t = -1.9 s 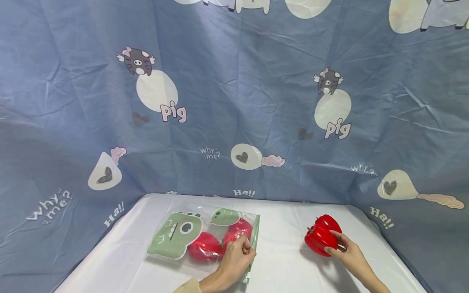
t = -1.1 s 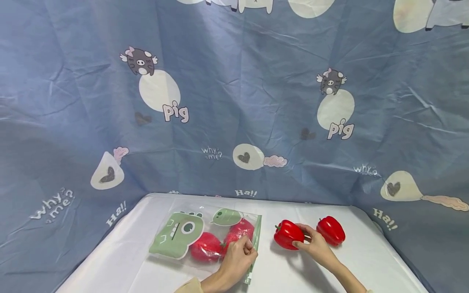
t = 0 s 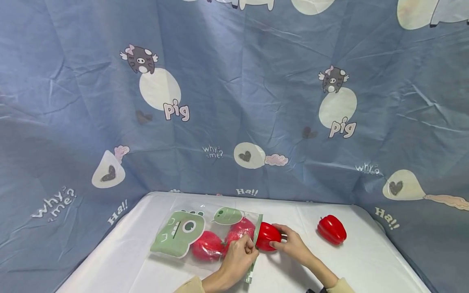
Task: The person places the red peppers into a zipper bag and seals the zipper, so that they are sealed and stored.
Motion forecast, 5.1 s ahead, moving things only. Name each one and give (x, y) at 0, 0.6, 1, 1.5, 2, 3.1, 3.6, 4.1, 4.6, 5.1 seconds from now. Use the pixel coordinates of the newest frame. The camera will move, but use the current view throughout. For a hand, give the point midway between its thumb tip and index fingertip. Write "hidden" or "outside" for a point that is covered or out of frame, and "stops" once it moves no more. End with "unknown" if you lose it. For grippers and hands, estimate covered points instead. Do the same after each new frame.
red bell pepper: (267, 237) (264, 236) (261, 235) (255, 234) (251, 232) (243, 231) stops
right hand: (266, 234) (264, 233) (262, 233) (256, 233) (254, 232) (248, 230) (252, 230) (262, 232) (279, 231) (298, 226)

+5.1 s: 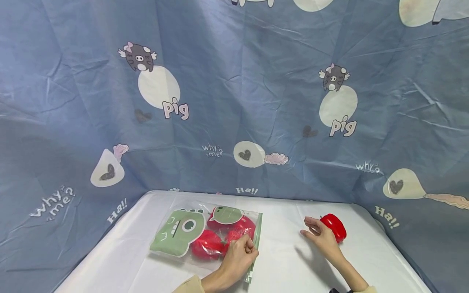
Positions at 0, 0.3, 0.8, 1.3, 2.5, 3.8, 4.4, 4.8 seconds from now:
red bell pepper: (333, 227) (333, 227) (330, 228) (331, 228) (331, 228) (310, 229) (297, 232) (287, 234)
right hand: (298, 225) (308, 221) (319, 217) (327, 221) (332, 230) (311, 230) (298, 233) (288, 234)

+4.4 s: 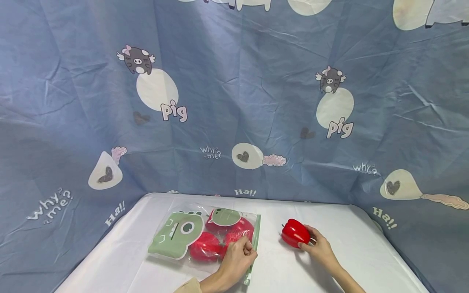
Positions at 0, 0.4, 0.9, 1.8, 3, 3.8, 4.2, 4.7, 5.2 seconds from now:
red bell pepper: (295, 234) (285, 235) (275, 237) (270, 239) (258, 235) (252, 232) (249, 230) (244, 230) (243, 230)
right hand: (296, 234) (286, 235) (276, 236) (271, 238) (257, 233) (255, 232) (252, 233) (248, 233) (247, 234)

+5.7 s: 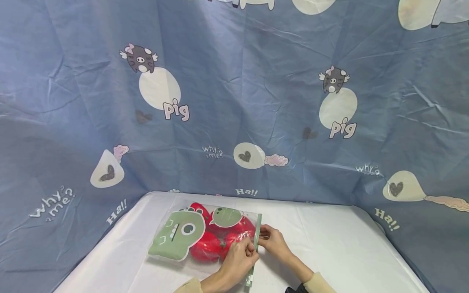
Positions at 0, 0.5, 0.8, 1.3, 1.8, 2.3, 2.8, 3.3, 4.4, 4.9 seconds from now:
left hand: (249, 254) (250, 254) (249, 254) (252, 275) (245, 282) (244, 283) (246, 279) (243, 278) (246, 284) (250, 290)
right hand: (249, 234) (257, 234) (259, 235) (257, 250) (250, 275) (247, 283) (248, 273) (246, 256) (253, 226) (255, 221)

